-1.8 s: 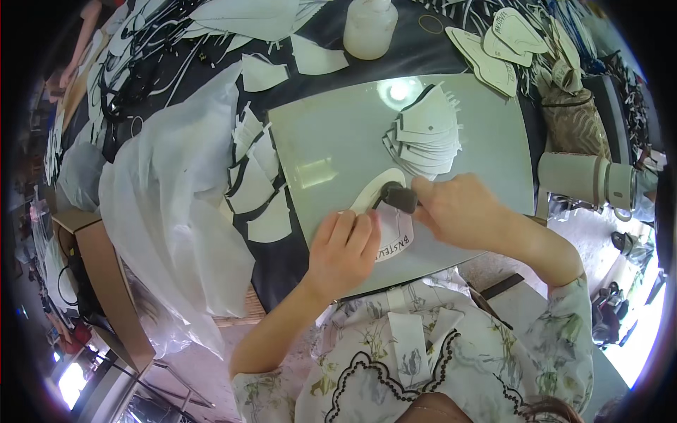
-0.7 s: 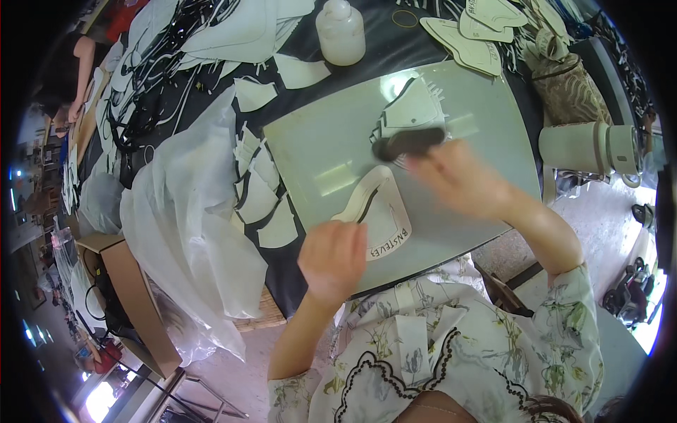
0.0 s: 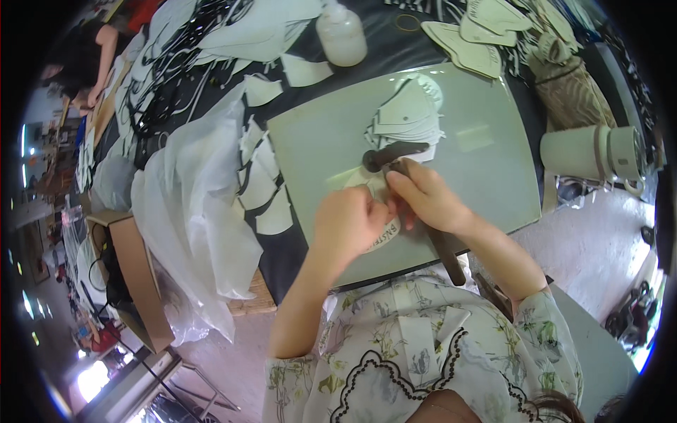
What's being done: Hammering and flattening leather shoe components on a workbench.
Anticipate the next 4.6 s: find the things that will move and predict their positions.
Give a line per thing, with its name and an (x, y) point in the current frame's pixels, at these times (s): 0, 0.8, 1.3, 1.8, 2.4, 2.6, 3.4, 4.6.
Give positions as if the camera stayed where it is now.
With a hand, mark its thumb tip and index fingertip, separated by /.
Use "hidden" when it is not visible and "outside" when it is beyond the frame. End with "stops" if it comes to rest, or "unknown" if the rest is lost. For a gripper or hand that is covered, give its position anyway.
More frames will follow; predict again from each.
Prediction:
hammer with wooden handle: (415, 190) (424, 192) (435, 191) (487, 179) (486, 180) (474, 168) (509, 149) (491, 170)
white leather piece with black trim: (379, 206) (281, 208) (266, 165) stops
white leather piece with black trim: hidden hidden hidden hidden hidden hidden (423, 121) (367, 215)
white leather piece with black trim: (406, 105) (406, 105) (406, 105) (415, 109) (420, 114) (429, 134) (472, 103) (434, 143)
left hand: (376, 203)/(366, 212) (288, 223)/(270, 206) (261, 165)/(235, 138) (406, 124)/(389, 106) (406, 114)/(398, 101) (410, 125)/(409, 120) (459, 259)/(461, 254) (356, 216)/(350, 211)
right hand: (389, 172)/(390, 186) (401, 171)/(396, 177) (416, 171)/(408, 176) (479, 146)/(472, 155) (469, 145)/(465, 153) (443, 152)/(460, 146) (486, 118)/(505, 119) (459, 159)/(474, 153)

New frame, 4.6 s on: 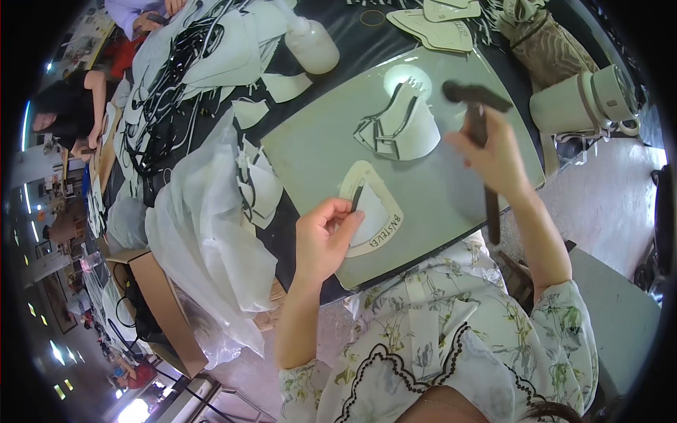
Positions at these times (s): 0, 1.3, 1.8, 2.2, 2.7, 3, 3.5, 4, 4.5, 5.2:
hammer with wooden handle: (482, 143) (407, 201) (405, 200) (406, 185) (403, 188) (405, 184) (397, 185) (398, 186) (403, 187) (395, 192)
white leather piece with black trim: (369, 213) (368, 217) (365, 215) (373, 211) (381, 214) (388, 210) stops
left hand: (359, 215)/(352, 212) (362, 213)/(354, 207) (355, 226)/(341, 217) (365, 253)/(369, 233) (371, 231)/(370, 210) (379, 207)/(374, 192) (380, 209)/(376, 197) (382, 219)/(374, 199) (375, 215)/(368, 198) (383, 223)/(373, 204)
right hand: (447, 139)/(462, 130) (392, 214)/(388, 205) (396, 212)/(387, 208) (399, 203)/(403, 198) (405, 197)/(421, 177) (411, 193)/(428, 175) (403, 189)/(420, 169) (408, 189)/(418, 171) (408, 195)/(425, 177) (402, 200)/(417, 183)

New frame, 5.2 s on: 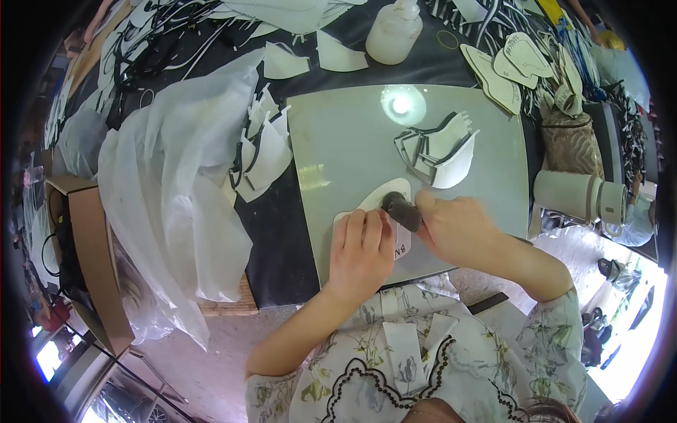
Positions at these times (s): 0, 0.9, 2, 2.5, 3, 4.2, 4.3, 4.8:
hammer with wooden handle: (407, 213) (405, 216) (407, 217) (398, 221) (393, 220) (374, 236) (359, 230) (363, 236)
white leather piece with black trim: (391, 229) (390, 230) (385, 234) (381, 235) (379, 237) (372, 242) (373, 240) (371, 236)
left hand: (381, 237)/(380, 216) (377, 237)/(380, 219) (366, 252)/(369, 227) (362, 249)/(364, 227) (358, 257)/(362, 236) (358, 253)/(356, 249) (359, 249)/(356, 245) (354, 252)/(352, 247)
right hand: (413, 223)/(432, 211) (408, 226)/(427, 212) (406, 231)/(425, 216) (401, 232)/(423, 217) (406, 230)/(416, 211) (384, 244)/(393, 226) (370, 242)/(383, 223) (364, 244)/(387, 227)

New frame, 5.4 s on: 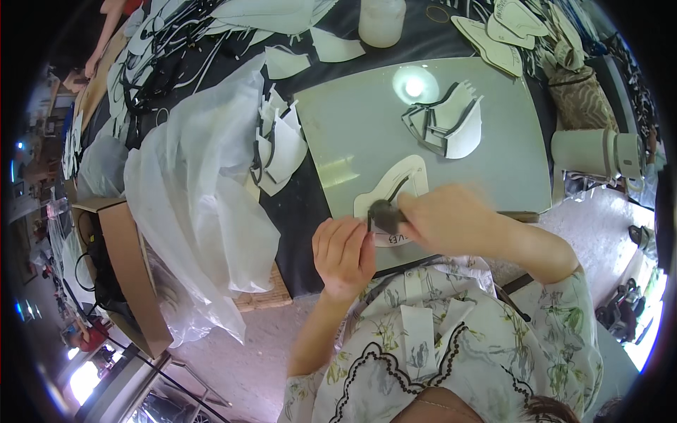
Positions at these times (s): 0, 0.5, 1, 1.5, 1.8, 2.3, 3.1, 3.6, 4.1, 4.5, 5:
hammer with wooden handle: (390, 217) (430, 189) (422, 184) (419, 183) (422, 184) (437, 183) (491, 185) (441, 190) (404, 185) stops
white leather piece with black trim: (396, 208) (388, 208) (387, 210) (388, 209) (387, 210) (280, 139) (284, 129) stops
white leather piece with black trim: (464, 131) (464, 131) (464, 131) (464, 131) (464, 131) (464, 131) (381, 172) (393, 200) (393, 203) (384, 205) (385, 210)
left hand: (370, 234)/(366, 227) (375, 229)/(362, 207) (376, 233)/(360, 213) (370, 220)/(355, 213) (369, 216)/(358, 213) (283, 157)/(266, 144) (376, 180)/(364, 160) (383, 209)/(369, 189) (378, 208)/(371, 190) (358, 208)/(347, 191) (360, 216)/(352, 201)
right hand: (392, 225)/(414, 208) (411, 193)/(415, 191) (406, 185)/(410, 184) (405, 181)/(404, 174) (406, 181)/(408, 178) (423, 175)/(416, 169) (478, 165)/(469, 165) (427, 190)/(424, 188) (406, 199)/(404, 196) (410, 199)/(408, 201) (408, 200)/(409, 194)

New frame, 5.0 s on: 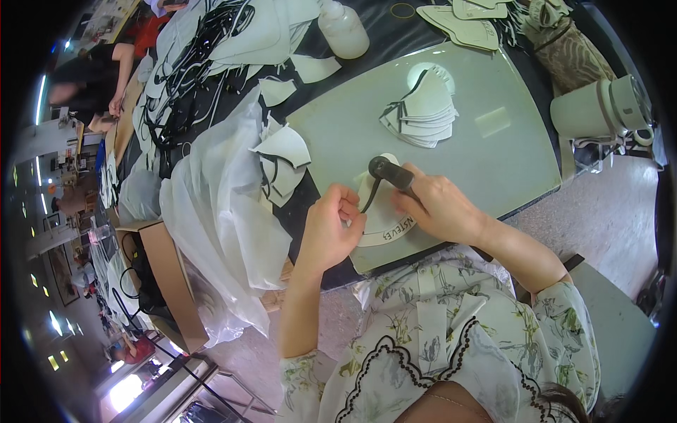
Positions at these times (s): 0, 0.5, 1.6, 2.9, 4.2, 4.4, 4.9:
hammer with wooden handle: (400, 181) (399, 178) (415, 178) (409, 177) (410, 178) (407, 181) (408, 185)
white leather piece with black trim: (382, 207) (390, 205) (396, 203) stops
left hand: (361, 215)/(353, 203) (390, 239)/(390, 214) (386, 199)/(382, 183) (393, 213)/(385, 190) (387, 218)/(382, 198) (388, 219)/(382, 198) (385, 221)/(380, 204)
right hand: (403, 195)/(405, 189) (401, 192)/(405, 186) (420, 187)/(440, 172) (411, 186)/(433, 168) (409, 190)/(428, 172) (409, 193)/(426, 176) (415, 195)/(433, 178)

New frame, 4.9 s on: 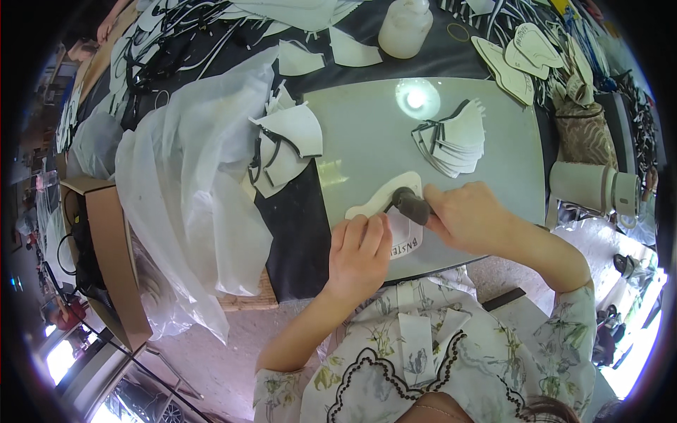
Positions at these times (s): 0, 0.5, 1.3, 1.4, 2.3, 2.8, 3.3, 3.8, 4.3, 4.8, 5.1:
hammer with wooden handle: (416, 206) (410, 212) (402, 210) (403, 209) (401, 220) (393, 229) (384, 231) (387, 203) (404, 201) (440, 200) (430, 199)
white leather piece with black trim: (398, 225) (394, 229) (394, 229) (394, 229) (389, 229) (384, 228) (383, 228) (381, 227) (381, 225) (397, 217) (398, 210)
left hand: (381, 237)/(383, 219) (373, 230)/(374, 218) (382, 244)/(379, 227) (381, 242)/(376, 226) (380, 244)/(373, 231) (378, 243)/(359, 240) (375, 239)/(344, 230) (373, 238)/(342, 227) (366, 239)/(342, 225) (407, 213)/(379, 225) (397, 212)/(381, 220)
right hand: (422, 218)/(442, 205) (414, 224)/(438, 211) (414, 220)/(428, 202) (415, 220)/(428, 201) (414, 229)/(421, 209) (400, 242)/(421, 220) (384, 245)/(407, 221) (391, 217)/(412, 202) (410, 212)/(426, 202) (430, 178)/(417, 192) (414, 177)/(407, 190)

